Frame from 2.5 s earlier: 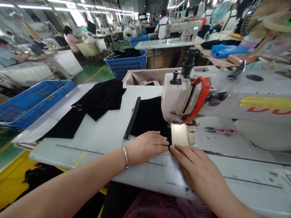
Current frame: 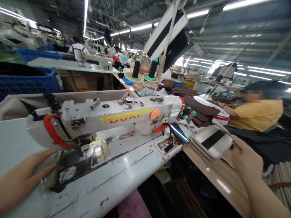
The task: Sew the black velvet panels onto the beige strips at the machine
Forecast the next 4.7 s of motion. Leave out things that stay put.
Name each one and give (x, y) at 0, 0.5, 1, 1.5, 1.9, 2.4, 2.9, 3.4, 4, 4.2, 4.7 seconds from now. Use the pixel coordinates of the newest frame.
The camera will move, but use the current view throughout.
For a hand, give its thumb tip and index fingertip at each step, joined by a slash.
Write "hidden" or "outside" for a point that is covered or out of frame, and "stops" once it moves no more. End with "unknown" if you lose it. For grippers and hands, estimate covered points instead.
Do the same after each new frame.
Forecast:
beige strip: (225, 130) (176, 159) (84, 213) (82, 208) (83, 200) (85, 192) (85, 197) (84, 205) (84, 210) (86, 210) (96, 202)

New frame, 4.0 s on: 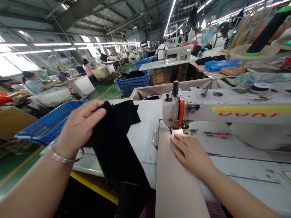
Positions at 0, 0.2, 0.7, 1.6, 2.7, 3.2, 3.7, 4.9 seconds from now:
beige strip: (176, 177) (178, 178) (188, 180) (187, 182) (186, 166) (183, 155) (181, 144) (178, 134)
black velvet panel: (116, 151) (128, 175) (155, 173) (155, 171) (156, 156) (154, 147) (155, 135) (154, 114)
left hand: (108, 114)/(111, 112) (143, 129)/(148, 128) (168, 136)/(169, 136) (168, 141)/(172, 138) (166, 194)/(179, 181) (172, 186)/(179, 171) (168, 169)/(174, 168) (166, 134)/(170, 135)
right hand: (177, 150)/(172, 141) (177, 150)/(172, 141) (176, 149)/(172, 137) (176, 151)/(173, 141) (191, 209)/(181, 195) (188, 192)/(178, 180) (185, 178)/(175, 167) (177, 146)/(173, 137)

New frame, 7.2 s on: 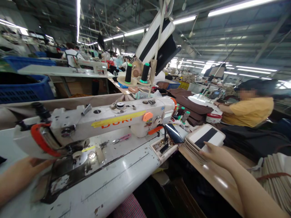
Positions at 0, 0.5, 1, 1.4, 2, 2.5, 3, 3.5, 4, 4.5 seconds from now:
beige strip: (207, 137) (177, 157) (120, 196) outside (74, 217) (79, 207) (77, 207) (88, 213) (90, 211) (92, 211)

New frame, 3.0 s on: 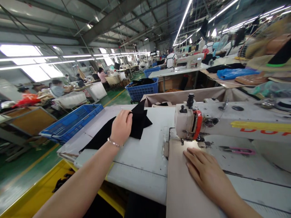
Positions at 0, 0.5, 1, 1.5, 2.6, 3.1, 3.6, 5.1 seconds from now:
beige strip: (186, 182) (198, 198) (203, 201) (204, 202) (200, 186) (200, 184) (198, 172) (192, 145)
black velvet panel: (136, 118) (156, 176) (163, 190) (164, 188) (165, 172) (166, 165) (165, 157) (165, 125)
left hand: (135, 119)/(136, 117) (168, 139)/(166, 137) (179, 147)/(180, 147) (179, 145)/(180, 144) outside (187, 206)/(196, 189) (184, 207)/(193, 207) (180, 149)/(183, 149)
right hand: (190, 166)/(185, 154) (189, 165)/(185, 154) (187, 166)/(185, 151) (185, 167)/(185, 150) outside unknown

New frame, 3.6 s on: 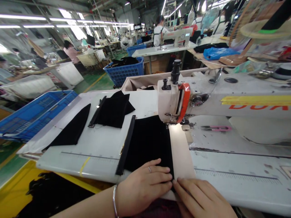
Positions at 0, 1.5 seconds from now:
beige strip: (181, 154) (176, 128)
black velvet panel: (148, 144) (147, 110)
left hand: (166, 192)/(174, 190) (164, 133)/(167, 133)
right hand: (185, 197)/(173, 184) (171, 146)/(169, 134)

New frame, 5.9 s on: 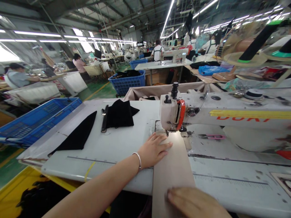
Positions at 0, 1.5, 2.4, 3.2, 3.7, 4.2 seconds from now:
beige strip: (173, 173) (185, 188) (186, 185) (183, 172) (183, 170) (181, 158)
black velvet panel: (119, 115) (148, 184) (152, 178) (153, 164) (152, 160) (151, 146)
left hand: (168, 154)/(174, 145) (164, 140)/(163, 141) (165, 143)/(169, 140) outside/(174, 214) (169, 176)/(176, 162) (167, 188)/(175, 186)
right hand: (178, 210)/(167, 194) (173, 155)/(169, 142) (172, 155)/(170, 141) outside/(180, 210) unknown

